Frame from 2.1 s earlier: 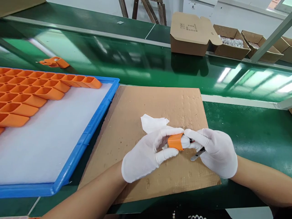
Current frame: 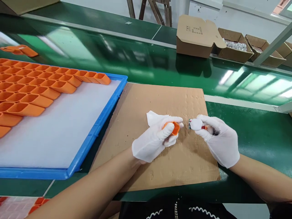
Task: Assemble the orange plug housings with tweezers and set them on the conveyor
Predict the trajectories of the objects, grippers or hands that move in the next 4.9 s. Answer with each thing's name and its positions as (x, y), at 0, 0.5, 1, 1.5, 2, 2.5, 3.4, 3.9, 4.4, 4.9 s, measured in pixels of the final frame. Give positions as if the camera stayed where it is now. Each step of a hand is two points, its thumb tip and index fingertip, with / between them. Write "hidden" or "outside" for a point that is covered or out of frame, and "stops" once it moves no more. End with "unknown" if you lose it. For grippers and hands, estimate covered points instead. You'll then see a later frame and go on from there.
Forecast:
orange plug housing: (172, 128) (176, 132) (177, 135) (181, 137) (182, 137) (183, 136) (187, 148) (186, 148) (184, 137) (184, 134)
padded circuit board wired to orange pin cap: (197, 125) (193, 133) (189, 137) (190, 138) (187, 135) (192, 138) (197, 154) (195, 145) (193, 138) (190, 143)
metal tweezers: (214, 131) (211, 141) (205, 151) (200, 155) (195, 157) (209, 139) hidden hidden (211, 132) (209, 145)
left hand: (177, 121)/(186, 124) (182, 139)/(183, 125) (182, 143)/(182, 128) (187, 146)/(188, 129) (191, 142)/(188, 130) (190, 145)/(188, 131) (193, 153)/(196, 142) (198, 155)/(199, 133) (187, 140)/(193, 131) (191, 142)/(189, 129)
right hand: (197, 128)/(194, 122) (198, 132)/(191, 125) (196, 135)/(188, 129) (198, 135)/(192, 137) (200, 142)/(191, 134) (192, 146)/(186, 122) (186, 154)/(191, 153) (181, 141)/(185, 149) (187, 134)/(184, 136) unknown

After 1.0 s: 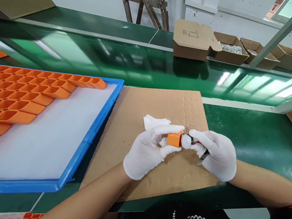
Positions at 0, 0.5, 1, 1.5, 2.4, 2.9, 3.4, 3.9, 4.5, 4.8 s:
orange plug housing: (175, 139) (178, 142) (180, 141) (181, 141) (185, 153) (184, 153) (182, 141) (181, 139) (178, 149) (180, 155)
padded circuit board wired to orange pin cap: (188, 141) (188, 143) (185, 139) (190, 142) (195, 160) (193, 150) (191, 142) (188, 148) (190, 160) (193, 164)
metal tweezers: (204, 156) (198, 159) (193, 162) (207, 143) hidden hidden (209, 136) (207, 150) (204, 170) (205, 169)
left hand: (180, 148)/(180, 132) (185, 151)/(186, 134) (190, 146)/(186, 134) (188, 150)/(186, 135) (191, 158)/(194, 147) (197, 160)/(197, 138) (185, 145)/(191, 135) (189, 147)/(187, 133) (189, 158)/(188, 152) (190, 165)/(191, 164)
right hand: (194, 139)/(186, 133) (196, 139)/(190, 141) (198, 146)/(189, 138) (190, 150)/(183, 126) (184, 160)/(190, 158) (179, 146)/(184, 153) (184, 138)/(182, 140) unknown

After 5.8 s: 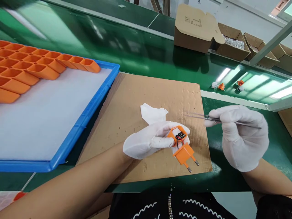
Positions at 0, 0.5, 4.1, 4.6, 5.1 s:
orange plug housing: (178, 135) (177, 136) (29, 24) stops
padded circuit board wired to orange pin cap: (182, 148) (181, 149) (50, 23) stops
metal tweezers: (221, 120) (216, 126) hidden (194, 78) (184, 73)
orange plug housing: hidden hidden hidden outside (50, 110)
padded circuit board wired to orange pin cap: (240, 86) (240, 86) (240, 86) (240, 86) (145, 62)
left hand: (180, 144)/(185, 140) (179, 146)/(185, 141) (121, 58)/(110, 44) (8, 100)/outside unknown
right hand: (220, 122)/(223, 119) (218, 124)/(220, 125) unknown

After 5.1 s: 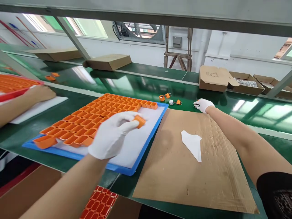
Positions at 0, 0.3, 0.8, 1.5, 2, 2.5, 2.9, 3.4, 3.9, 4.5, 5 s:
metal tweezers: (212, 107) (207, 105) (227, 139) (226, 137) (226, 137) (224, 142) (224, 139) (231, 142) (229, 145) (227, 149) (228, 148)
orange plug housing: (145, 131) (174, 138) (207, 147) (201, 144) (197, 137) (196, 138) (197, 139) (201, 139) (202, 140) stops
padded circuit board wired to orange pin cap: (197, 106) (199, 111) (209, 142) (209, 142) (210, 141) (207, 142) (209, 142) (215, 145) (213, 146) stops
right hand: (194, 107)/(196, 105) (198, 111)/(199, 112) (210, 151)/(207, 131) (211, 141)/(207, 133) (213, 138)/(208, 132) (210, 143)/(206, 135) (211, 142)/(206, 135) (216, 140)/(212, 132) unknown

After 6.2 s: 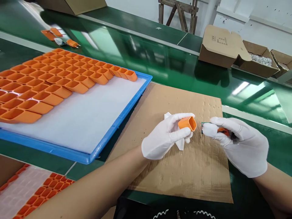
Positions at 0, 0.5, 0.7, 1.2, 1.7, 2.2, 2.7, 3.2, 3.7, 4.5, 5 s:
metal tweezers: (234, 137) (223, 150) (220, 152) (215, 155) (214, 157) (216, 160) (208, 154) (220, 157) (213, 160) (220, 149) (216, 160)
orange plug housing: (187, 125) (190, 132) (190, 133) (193, 136) (195, 137) (196, 137) (193, 133) (191, 132) (192, 133) (195, 136) (195, 138)
padded circuit board wired to orange pin cap: (214, 130) (204, 135) (204, 135) (203, 138) (205, 139) (205, 140) (201, 135) (201, 133) (199, 133) (204, 138) (204, 143)
left hand: (195, 130)/(194, 118) (196, 140)/(195, 124) (196, 142)/(195, 125) (199, 145)/(197, 129) (201, 146)/(201, 132) (203, 148)/(203, 132) (204, 143)/(201, 129) (199, 143)/(198, 126) (199, 146)/(200, 127) (200, 144)/(200, 133) (199, 151)/(202, 132)
right hand: (213, 129)/(209, 122) (218, 133)/(202, 128) (219, 132)/(204, 132) (229, 138)/(207, 134) (231, 143)/(212, 145) (235, 148)/(212, 144) (217, 142)/(201, 135) (206, 137)/(198, 127) (198, 138)/(192, 135) (212, 141)/(209, 150) (213, 141)/(212, 156)

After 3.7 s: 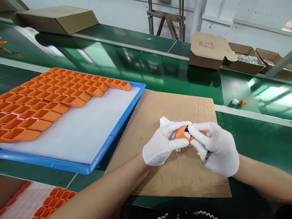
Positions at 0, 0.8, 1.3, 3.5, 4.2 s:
metal tweezers: (207, 157) (211, 145) (208, 156) (210, 149) (211, 155)
orange plug housing: (184, 133) (187, 135) (187, 137) (186, 137) (179, 139)
padded circuit board wired to orange pin cap: (193, 133) (196, 137) (196, 141) (196, 137) (192, 140)
left hand: (191, 144)/(192, 127) (190, 142)/(191, 132) (191, 149)/(193, 131) (193, 140)/(189, 131) (189, 151)/(188, 146)
right hand: (192, 137)/(186, 135) (203, 138)/(201, 147) (203, 138)/(204, 152) (207, 136)/(205, 146) (191, 139)/(182, 145)

